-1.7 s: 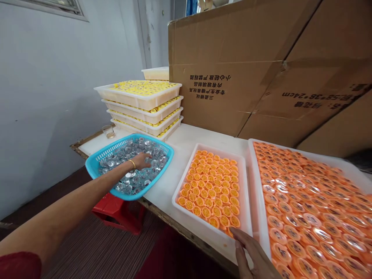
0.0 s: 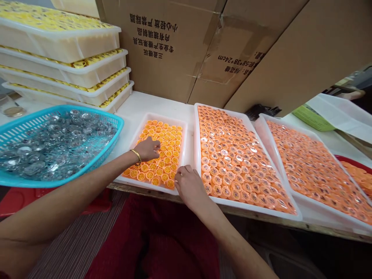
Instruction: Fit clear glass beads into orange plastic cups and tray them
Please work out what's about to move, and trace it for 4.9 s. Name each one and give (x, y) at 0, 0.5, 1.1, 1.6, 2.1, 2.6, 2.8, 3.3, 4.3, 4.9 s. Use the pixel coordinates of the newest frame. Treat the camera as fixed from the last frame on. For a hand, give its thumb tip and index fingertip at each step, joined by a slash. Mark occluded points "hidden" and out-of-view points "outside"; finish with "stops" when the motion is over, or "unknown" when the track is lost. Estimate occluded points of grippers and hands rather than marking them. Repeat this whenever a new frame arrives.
left hand: (158, 154)/(159, 150) (147, 153)/(150, 153) (163, 181)/(161, 180) (165, 184)/(164, 186) (158, 173)/(155, 176) (155, 169)/(151, 171) (155, 167)/(151, 169) (160, 169)/(163, 168) (161, 173)/(166, 176) (157, 167)/(161, 165)
right hand: (178, 179)/(177, 180) (176, 174)/(176, 174) (175, 171)/(174, 170) (175, 171)/(174, 170) (173, 171)/(172, 169) (168, 169)/(169, 168) (167, 171)/(168, 167) (167, 172)/(168, 166) (167, 168)/(166, 163) (164, 170)/(160, 162)

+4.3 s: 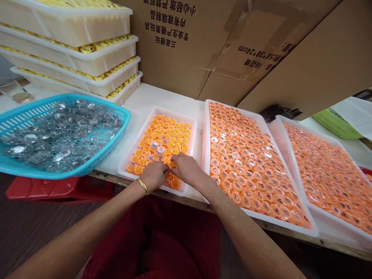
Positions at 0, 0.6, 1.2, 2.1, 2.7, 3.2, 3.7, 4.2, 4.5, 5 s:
orange plastic cup: (172, 164) (172, 165) (180, 174) (180, 174) (180, 171) (181, 171) (182, 173) (181, 169) stops
left hand: (167, 172)/(171, 175) (163, 165)/(167, 163) (163, 175)/(176, 169) (166, 173)/(182, 170) (172, 167)/(170, 162) (175, 170)/(185, 168) (159, 168)/(171, 158) (181, 166)/(179, 161) (175, 166)/(175, 161) (174, 164)/(174, 161)
right hand: (173, 167)/(172, 161) (170, 168)/(167, 160) (179, 177)/(175, 169) (176, 175)/(176, 168) (177, 175)/(178, 165) (176, 173)/(178, 166) (178, 177)/(179, 170) (177, 171)/(180, 166) (178, 172)/(182, 166) (179, 171)/(183, 166)

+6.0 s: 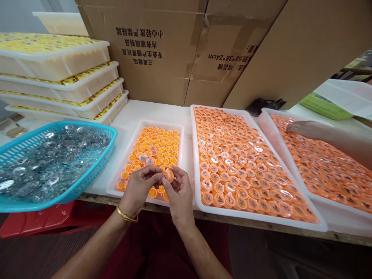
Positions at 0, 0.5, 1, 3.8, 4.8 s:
left hand: (165, 173)/(163, 172) (160, 176)/(159, 172) (162, 176)/(161, 174) (146, 168)/(146, 169) (166, 177)/(165, 183)
right hand: (165, 178)/(170, 170) (161, 181)/(168, 171) (162, 181)/(167, 172) (228, 111)/(231, 112) (172, 173)/(173, 176)

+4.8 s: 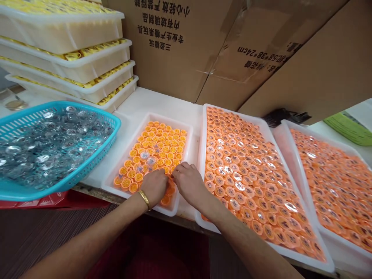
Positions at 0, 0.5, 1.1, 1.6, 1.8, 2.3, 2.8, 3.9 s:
orange plastic cup: hidden (160, 182) (172, 173) (167, 183) (164, 180) (170, 172) (176, 172) (168, 174)
clear glass bead: hidden hidden hidden hidden (144, 167) (159, 167) (169, 169) (167, 173)
left hand: (166, 180)/(164, 185) (156, 176)/(148, 184) (149, 167)/(151, 170) (147, 172)/(148, 175) (148, 164)/(145, 167) (158, 164)/(160, 166) (167, 175)/(172, 171) (169, 175)/(169, 167)
right hand: (173, 177)/(174, 180) (168, 180)/(167, 182) (166, 177)/(168, 168) (163, 185)/(166, 178) (159, 183)/(162, 176) (164, 174)/(168, 167) (171, 174)/(173, 166) (165, 175)/(172, 169)

